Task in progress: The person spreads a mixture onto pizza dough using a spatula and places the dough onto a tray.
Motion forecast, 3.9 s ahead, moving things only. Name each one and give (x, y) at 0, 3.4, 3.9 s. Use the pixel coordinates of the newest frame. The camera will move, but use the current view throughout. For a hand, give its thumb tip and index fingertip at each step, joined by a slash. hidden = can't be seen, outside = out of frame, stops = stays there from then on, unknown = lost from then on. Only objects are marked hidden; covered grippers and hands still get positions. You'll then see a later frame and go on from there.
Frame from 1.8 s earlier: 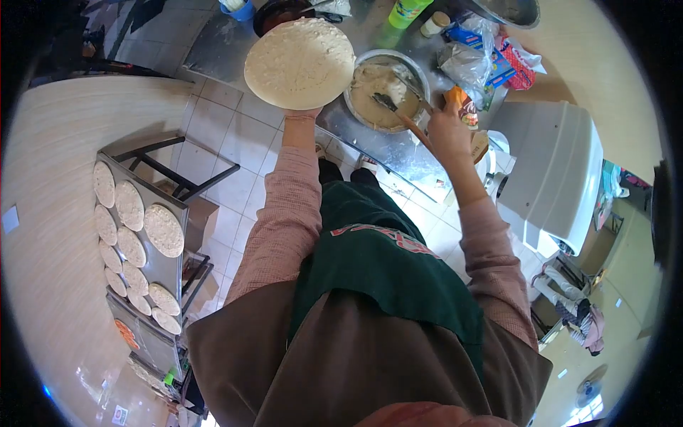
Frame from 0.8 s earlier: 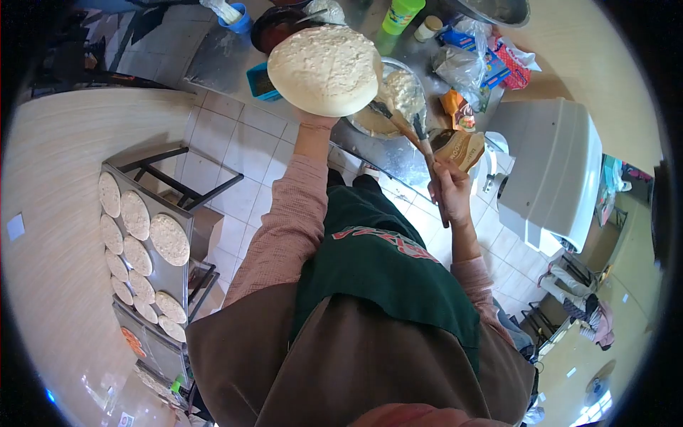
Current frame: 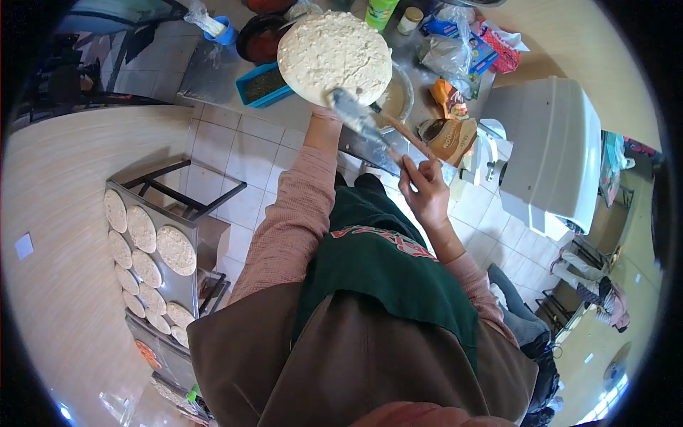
round pizza dough base: hidden (313, 69) (333, 59)
spatula with dark wooden handle: (386, 147) (412, 136) (410, 132)
right hand: (406, 171)/(408, 155) (429, 169)/(432, 153) (419, 162)/(423, 147)

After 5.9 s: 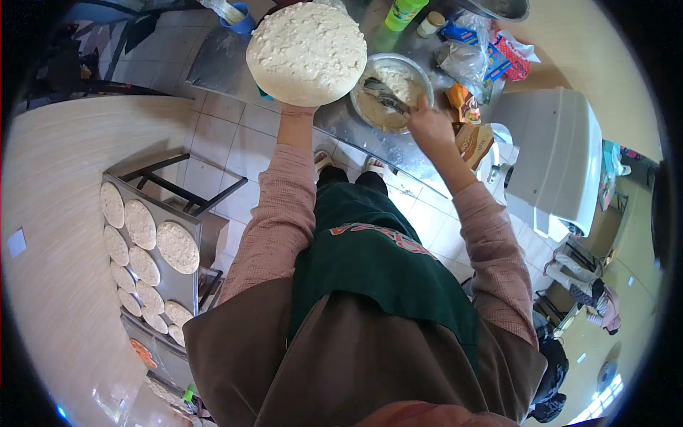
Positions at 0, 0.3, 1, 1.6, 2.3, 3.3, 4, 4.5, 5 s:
round pizza dough base: hidden hidden (354, 50) (358, 42) (348, 42) (323, 71) (371, 104) (394, 113) (396, 104)
spatula with dark wooden handle: (406, 109) (409, 113) (424, 142) (421, 134) (434, 142) (425, 117) (460, 115) (448, 127) (447, 118)
right hand: (418, 122)/(420, 120) (426, 120)/(433, 122) (434, 172)/(439, 161) (430, 165)/(436, 151) (436, 173)/(445, 160) (443, 137)/(438, 122) (476, 166)/(478, 146) (464, 169)/(466, 148) (462, 166)/(465, 146)

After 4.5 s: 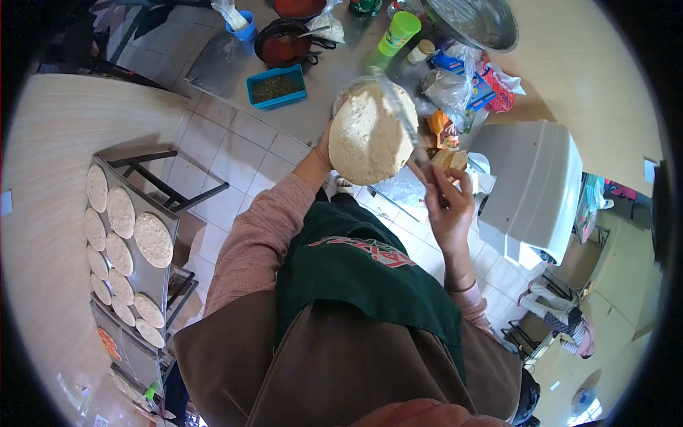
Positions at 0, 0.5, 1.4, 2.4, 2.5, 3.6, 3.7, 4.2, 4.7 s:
round pizza dough base: (372, 132) (375, 125) (388, 131) (388, 133) (388, 132) (293, 122) (258, 143) (161, 296) (150, 281)
spatula with dark wooden handle: (418, 147) (419, 142) (444, 107) (408, 149) (401, 157) (429, 165) (422, 155) hidden hidden
left hand: (345, 105)/(373, 106) (345, 98)/(373, 101) (372, 91)/(402, 103) (365, 101)/(393, 113) (362, 101)/(391, 112) (257, 138)/(272, 117) (226, 170)/(232, 145) (163, 312)/(154, 301) (156, 300)/(150, 290)
right hand: (430, 188)/(433, 168) (430, 186)/(434, 166) (484, 139)/(474, 121) (441, 181)/(433, 160) (436, 189)/(427, 169) (438, 193)/(436, 179) (432, 180)/(432, 165) (393, 164)/(384, 138) (271, 208)/(248, 186)

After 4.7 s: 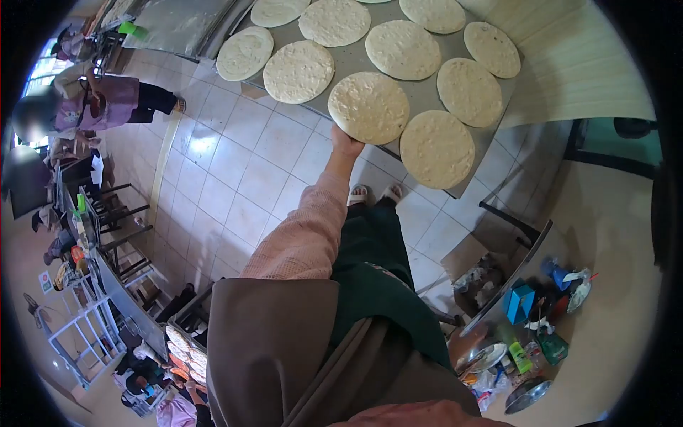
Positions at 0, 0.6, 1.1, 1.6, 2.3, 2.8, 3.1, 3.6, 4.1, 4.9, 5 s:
round pizza dough base: (368, 108) (464, 221) stops
round pizza dough base: (244, 53) (244, 53) (242, 53) (216, 19) hidden hidden hidden hidden hidden hidden hidden
left hand: (335, 111)/(351, 101) (320, 107)/(337, 136) (227, 62)/(231, 71) (185, 40)/(198, 27) unknown
right hand: (463, 328)/(484, 319) (434, 231)/(441, 205) (340, 172)/(348, 140) (369, 219)/(392, 201) (460, 374)/(472, 381) (479, 384)/(486, 383) (481, 371)/(483, 369) (481, 363)/(482, 363) (483, 362)/(481, 362) outside outside

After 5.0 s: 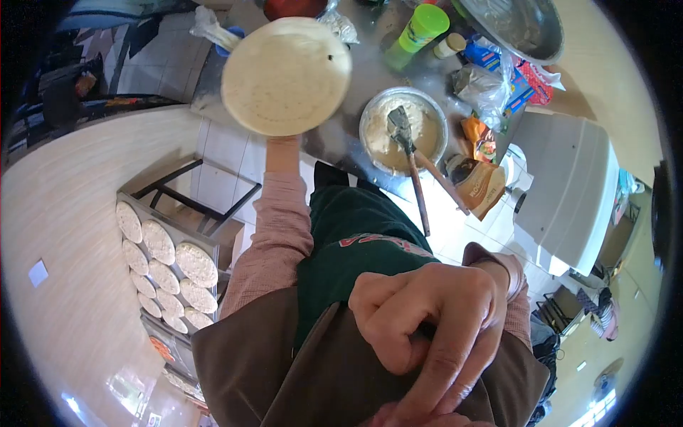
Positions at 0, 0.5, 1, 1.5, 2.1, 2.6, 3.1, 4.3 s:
round pizza dough base: hidden hidden hidden (290, 121) (300, 117) (307, 113) (306, 114) (193, 158)
spatula with dark wooden handle: (411, 162) (411, 162) (412, 163) (425, 157) (443, 111) (412, 153) (388, 150) (452, 131)
right hand: (454, 425)/(411, 421) (428, 422)/(403, 421) (408, 184)/(414, 164) (423, 187)/(435, 169) (449, 121)/(451, 116) (421, 180)/(423, 174) (407, 174)/(406, 171) (465, 150)/(461, 140)

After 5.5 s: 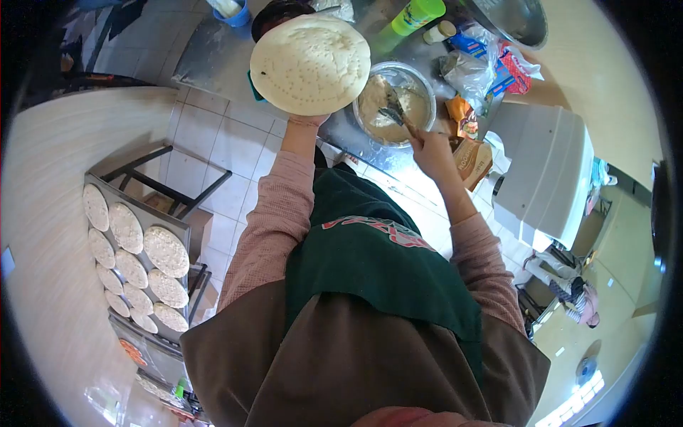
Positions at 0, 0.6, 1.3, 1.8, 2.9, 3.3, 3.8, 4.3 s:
round pizza dough base: (309, 64) (280, 8) (309, 41) (369, 92) (373, 97) (369, 99) (364, 102) (379, 96)
spatula with dark wooden handle: (410, 127) (380, 141) (386, 148) (419, 152) (406, 161) (421, 149) (410, 147) (410, 142)
left hand: (284, 73)/(314, 51) (264, 8)/(303, 1) (270, 41)/(315, 32) (338, 80)/(369, 79) (347, 80)/(385, 70) unknown
right hand: (412, 140)/(416, 141) (378, 147)/(369, 154) (384, 163)/(377, 155) (412, 186)/(424, 172) (409, 202)/(419, 187) (419, 184)/(430, 169) (413, 183)/(422, 167) (413, 178)/(422, 162)

